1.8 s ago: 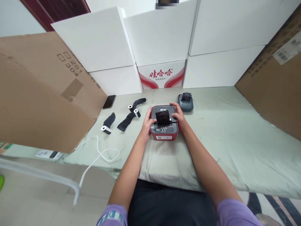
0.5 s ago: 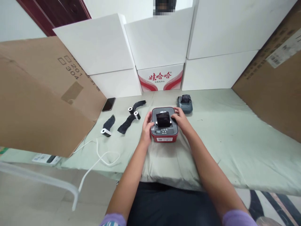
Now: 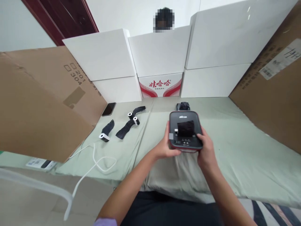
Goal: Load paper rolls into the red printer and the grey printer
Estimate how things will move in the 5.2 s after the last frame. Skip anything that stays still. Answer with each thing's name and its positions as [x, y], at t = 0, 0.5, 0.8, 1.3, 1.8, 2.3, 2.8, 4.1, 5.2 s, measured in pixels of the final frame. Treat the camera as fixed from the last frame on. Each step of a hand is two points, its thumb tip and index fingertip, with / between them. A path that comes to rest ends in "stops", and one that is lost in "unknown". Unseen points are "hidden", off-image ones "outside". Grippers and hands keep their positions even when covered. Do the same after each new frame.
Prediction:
red printer with dark lid: [185, 131] [215, 113] [211, 113] stops
small grey printer: [183, 107] [183, 107] [183, 107] [182, 112] [163, 121] [164, 125] [163, 124] [161, 125] [157, 125]
left hand: [183, 153]/[168, 121] [214, 127]/[201, 104] [210, 124]/[198, 105] [162, 121]/[163, 122] [155, 117]/[158, 115] [158, 123]/[161, 117] [158, 122]/[160, 117] [158, 119]/[160, 118] [155, 121]/[161, 119]
right hand: [197, 134]/[195, 123] [227, 113]/[224, 108] [224, 111]/[221, 109] [178, 116]/[190, 107] [159, 127]/[173, 114] [159, 131]/[172, 119] [159, 131]/[171, 118] [172, 116]/[172, 111] [167, 120]/[165, 119]

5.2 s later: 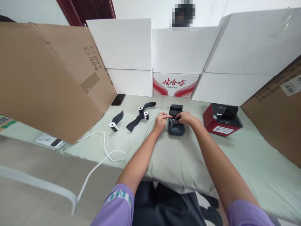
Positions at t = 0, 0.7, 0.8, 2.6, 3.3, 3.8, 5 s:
small grey printer: [176, 123] [171, 119] [169, 122] [169, 122] [174, 124] [175, 123] [175, 125]
paper roll with long black tail: [145, 116] [145, 116] [145, 116] [170, 111] [175, 120] [175, 121] hidden
thin black paper roll: [175, 119] [157, 99] [151, 98] [151, 113] stops
left hand: [165, 119]/[173, 118] [164, 116]/[167, 114] [164, 115]/[168, 113] [166, 116]/[168, 114] [165, 117]/[169, 115] [165, 117]/[169, 115] [172, 119]/[172, 113]
right hand: [177, 119]/[174, 119] [155, 101]/[158, 93] [150, 102]/[152, 95] [171, 109]/[175, 96] [176, 116]/[173, 114] [177, 116]/[172, 115] [180, 120]/[179, 113]

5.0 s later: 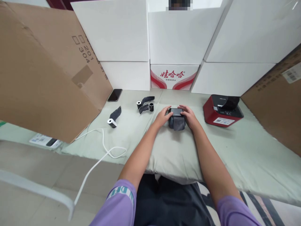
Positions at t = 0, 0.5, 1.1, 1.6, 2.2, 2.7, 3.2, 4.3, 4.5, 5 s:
red printer with dark lid: [222, 111] [222, 111] [222, 111] [222, 111] [222, 111] [222, 111] [223, 111] [188, 116] [175, 115] [172, 115]
small grey printer: [176, 119] [177, 119] [177, 119] [176, 117] [195, 104] [194, 106] [197, 107] stops
left hand: [172, 113]/[172, 107] [174, 114]/[173, 106] [174, 114]/[173, 107] [172, 112]/[173, 107] [170, 109]/[171, 106] [170, 109]/[171, 107] [178, 110]/[180, 110] [176, 118]/[175, 111] [165, 116]/[165, 111] [163, 111]/[165, 100]
right hand: [181, 113]/[179, 106] [180, 112]/[182, 106] [180, 116]/[184, 114] [170, 121]/[187, 109] [187, 109]/[209, 100] [187, 110]/[204, 102] [230, 114]/[239, 112] [186, 128]/[201, 115] [174, 123]/[186, 111] [187, 107]/[183, 105]

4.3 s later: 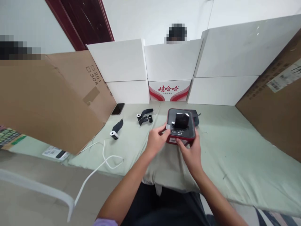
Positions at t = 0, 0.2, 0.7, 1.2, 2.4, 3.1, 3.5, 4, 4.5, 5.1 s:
red printer with dark lid: [181, 127] [170, 126] stops
left hand: [169, 129]/[169, 123] [161, 128]/[161, 122] [159, 122]/[161, 113] [160, 125]/[159, 113] [159, 126]/[156, 112] [159, 122]/[162, 118] [160, 125]/[161, 125] [159, 126]/[160, 126] [160, 124]/[162, 125] [168, 124]/[171, 123]
right hand: [178, 138]/[192, 126] [168, 133]/[179, 122] [181, 118]/[178, 117] [180, 117]/[176, 116] stops

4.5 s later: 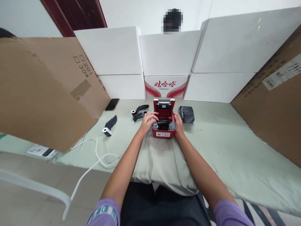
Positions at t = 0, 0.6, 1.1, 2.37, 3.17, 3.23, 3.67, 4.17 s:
thin black paper roll: [143, 115] [143, 115] [143, 115] [145, 115] [156, 118] [157, 119] [165, 121] [164, 120]
black paper roll with white end: [163, 123] [164, 121] [137, 105] [122, 122] stops
left hand: [155, 120]/[158, 121] [164, 121]/[166, 120] [137, 106]/[132, 101] [144, 117]/[148, 112] unknown

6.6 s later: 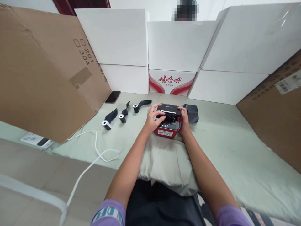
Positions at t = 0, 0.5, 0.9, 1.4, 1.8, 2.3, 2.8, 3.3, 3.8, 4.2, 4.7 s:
red printer with dark lid: [168, 122] [167, 122] [167, 122] [167, 122] [167, 121] [167, 121] [167, 122] [168, 121] [167, 122] [210, 130] [224, 112]
left hand: [164, 116]/[164, 116] [159, 113]/[164, 110] [160, 116]/[159, 103] [160, 117]/[160, 105] [160, 117]/[160, 106] [158, 115]/[163, 109] [158, 116]/[162, 110] [159, 116]/[162, 111] [157, 116]/[159, 116] [200, 150]/[192, 121] [217, 123]/[212, 106]
right hand: [181, 111]/[179, 109] [178, 116]/[179, 111] [178, 116]/[179, 106] [177, 117]/[178, 106] [177, 117]/[178, 106] [180, 115]/[179, 107] [177, 118]/[178, 106] [177, 117]/[179, 106] [173, 126]/[177, 116] [211, 145]/[218, 130] [227, 119]/[233, 110]

